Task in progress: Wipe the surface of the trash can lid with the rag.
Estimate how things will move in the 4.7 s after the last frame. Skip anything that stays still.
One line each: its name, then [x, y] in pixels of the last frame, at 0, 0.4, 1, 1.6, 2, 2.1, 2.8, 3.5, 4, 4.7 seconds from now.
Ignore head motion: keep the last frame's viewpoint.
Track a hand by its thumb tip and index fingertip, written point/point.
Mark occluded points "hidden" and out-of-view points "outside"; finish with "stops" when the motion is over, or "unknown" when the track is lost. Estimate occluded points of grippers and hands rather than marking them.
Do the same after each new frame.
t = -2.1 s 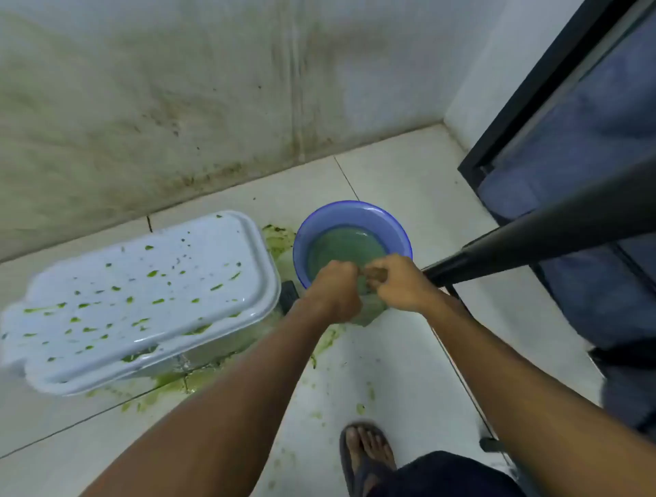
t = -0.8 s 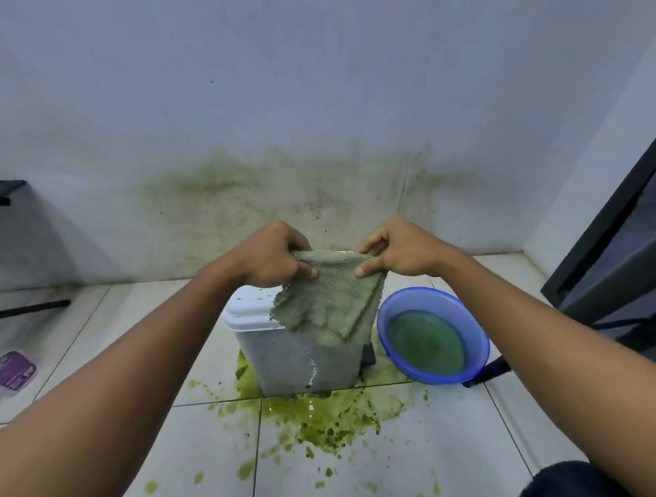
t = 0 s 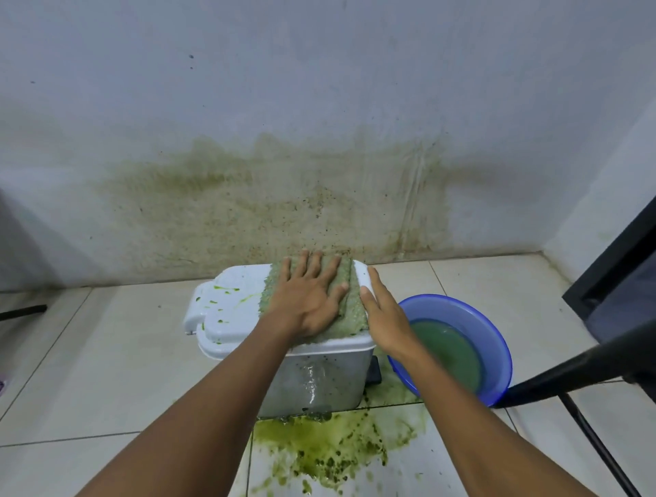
green rag: [316, 297] [281, 300] [312, 295] [323, 294] [328, 305] [329, 298] [338, 291] [338, 299] [339, 308] [297, 295]
left hand: [344, 279]/[335, 250] [304, 278]/[293, 251] [338, 272]/[327, 247] [354, 274]/[344, 248] [355, 291]/[337, 257] [357, 282]/[343, 251] [379, 278]/[372, 253] [381, 287]/[378, 263] [385, 302]/[378, 273] [327, 273]/[314, 247]
right hand: [363, 286]/[369, 264] [363, 286]/[368, 263] [368, 280]/[370, 263] [376, 278]/[373, 260] [366, 289]/[357, 270] [376, 291]/[369, 272] [385, 275]/[366, 288] [393, 282]/[373, 283] [395, 282]/[369, 284] [366, 286]/[355, 263]

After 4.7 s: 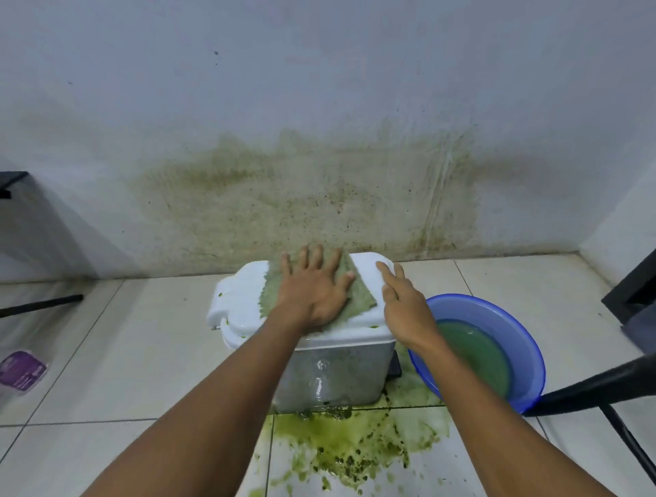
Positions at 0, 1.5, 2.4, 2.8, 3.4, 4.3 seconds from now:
green rag: [318, 291] [257, 304] [296, 285] [314, 283] [318, 306] [311, 282]
pedal trash can with white lid: [318, 330] [309, 325] [333, 331] [348, 336] stops
left hand: [349, 269]/[336, 243] [277, 284]/[275, 261] [306, 269]/[294, 244] [307, 265]/[286, 245] [309, 290]/[288, 265] [308, 264]/[288, 247]
right hand: [388, 283]/[378, 259] [348, 274]/[348, 253] [338, 295]/[327, 266] [344, 306]/[343, 274] [344, 278]/[336, 256] [345, 276]/[334, 255]

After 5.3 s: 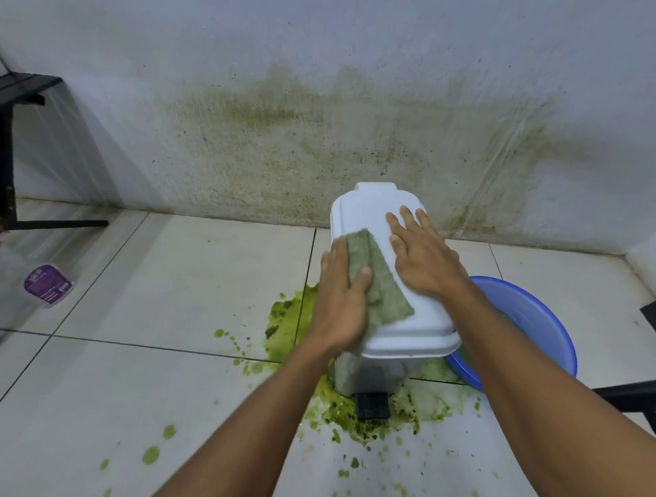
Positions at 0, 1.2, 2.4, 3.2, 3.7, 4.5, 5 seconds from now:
green rag: [369, 287] [353, 270] [359, 275] [338, 220] [328, 210] [310, 242] [323, 236]
pedal trash can with white lid: [387, 295] [379, 285] [380, 285] [377, 280] [375, 281] [360, 278] [359, 281]
left hand: [363, 262]/[341, 232] [353, 255]/[330, 227] [357, 260]/[326, 234] [332, 203]/[307, 193] [352, 198]/[342, 174] [349, 231]/[334, 202] [360, 220]/[345, 197]
right hand: [396, 233]/[391, 210] [388, 227]/[388, 205] [378, 234]/[371, 209] [380, 236]/[386, 210] [367, 248]/[373, 212] [413, 231]/[403, 211] [409, 227]/[408, 206]

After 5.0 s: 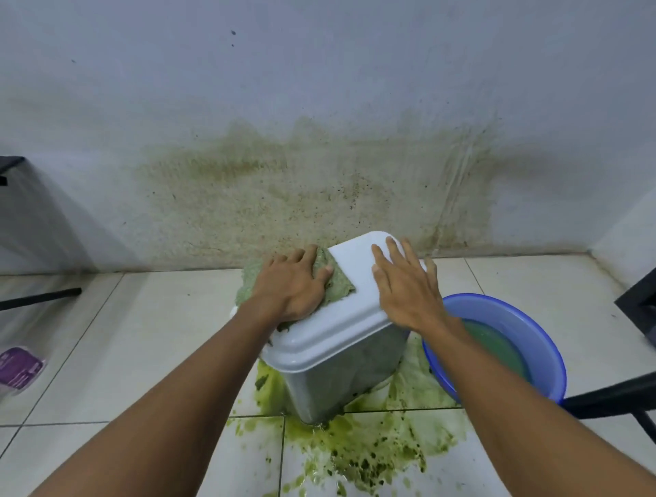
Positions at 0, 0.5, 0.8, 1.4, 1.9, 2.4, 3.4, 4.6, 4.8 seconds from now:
green rag: [297, 283] [320, 309] [355, 321] [339, 292] [337, 269] [355, 323] [365, 377] [343, 337] [346, 351]
pedal trash can with white lid: [338, 323] [349, 330] [375, 330] [370, 329] [375, 328] [377, 333] [376, 337] [374, 326] [372, 328]
left hand: [330, 264]/[314, 241] [339, 298]/[332, 260] [360, 310]/[334, 270] [338, 273]/[324, 247] [334, 252]/[320, 234] [344, 302]/[328, 273] [368, 376]/[330, 340] [326, 312]/[318, 290] [329, 330]/[315, 306]
right hand: [378, 263]/[375, 242] [363, 267]/[375, 243] [369, 256]/[366, 236] [360, 263]/[356, 246] [363, 271]/[355, 250] [375, 273]/[366, 250] [377, 268]/[368, 250] stops

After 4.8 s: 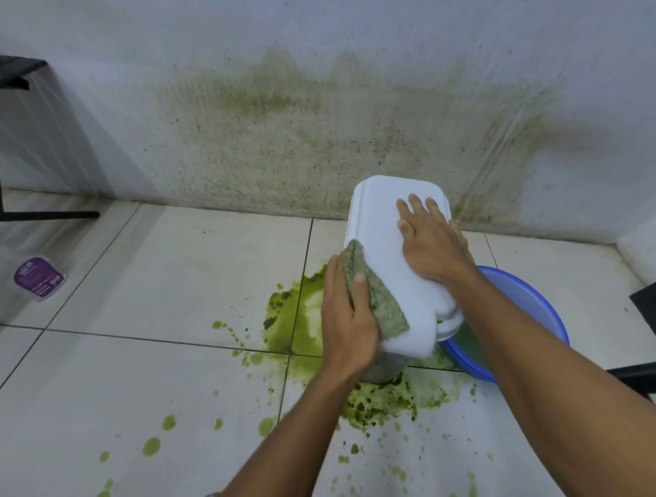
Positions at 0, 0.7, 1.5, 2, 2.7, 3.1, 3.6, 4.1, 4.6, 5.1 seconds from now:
green rag: [369, 295] [361, 290] [305, 261] [287, 242] [273, 233] [274, 234] [301, 238] [299, 245] [295, 243] [286, 240]
pedal trash can with white lid: [396, 279] [396, 276] [360, 269] [364, 270] [365, 273] [373, 272] [368, 265] stops
left hand: [356, 272]/[341, 249] [347, 258]/[347, 243] [333, 261]/[335, 234] [309, 222]/[311, 200] [292, 232]/[287, 207] [288, 231]/[268, 214] [295, 226]/[274, 210] [297, 232]/[280, 214] [279, 219]/[286, 220] [302, 227]/[282, 213]
right hand: [407, 220]/[402, 197] [407, 219]/[404, 197] [368, 223]/[387, 200] [371, 225]/[383, 203] [342, 226]/[356, 199] [348, 222]/[366, 194] [346, 210]/[364, 186] [345, 211]/[362, 184] [341, 210]/[339, 188] [342, 206]/[342, 185]

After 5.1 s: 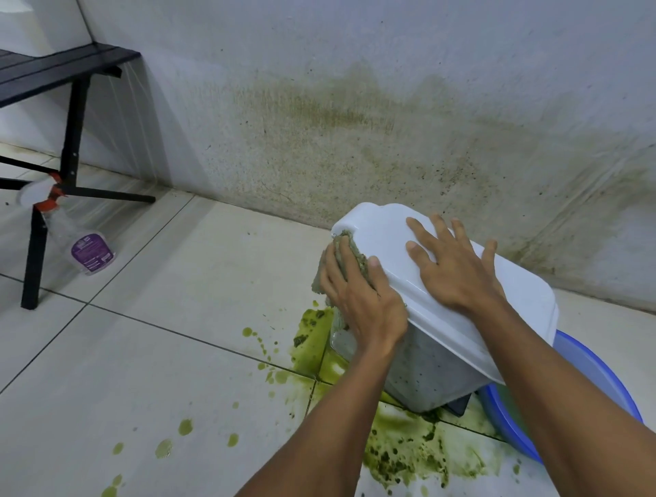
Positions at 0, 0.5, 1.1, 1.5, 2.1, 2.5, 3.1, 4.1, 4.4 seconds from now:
green rag: [345, 266] [346, 264] [350, 240] [361, 246] [360, 259] [315, 284] [335, 264] [360, 257] [346, 257]
pedal trash can with white lid: [433, 307] [434, 306] [433, 301] [414, 290] [415, 286] [397, 283] [398, 283] [410, 288] [409, 297]
left hand: [367, 257]/[346, 236] [380, 256]/[346, 237] [360, 233]/[344, 215] [378, 241]/[351, 222] [382, 233]/[380, 216] [338, 271]/[329, 240] [383, 278]/[393, 256] [393, 279]/[393, 244] [387, 281]/[389, 254]
right hand: [413, 241]/[413, 216] [412, 239]/[414, 213] [442, 262]/[435, 227] [437, 253]/[441, 229] [447, 264]/[452, 242] [412, 268]/[417, 247] [426, 246]/[404, 230] [444, 237]/[441, 215] [437, 242]/[439, 223]

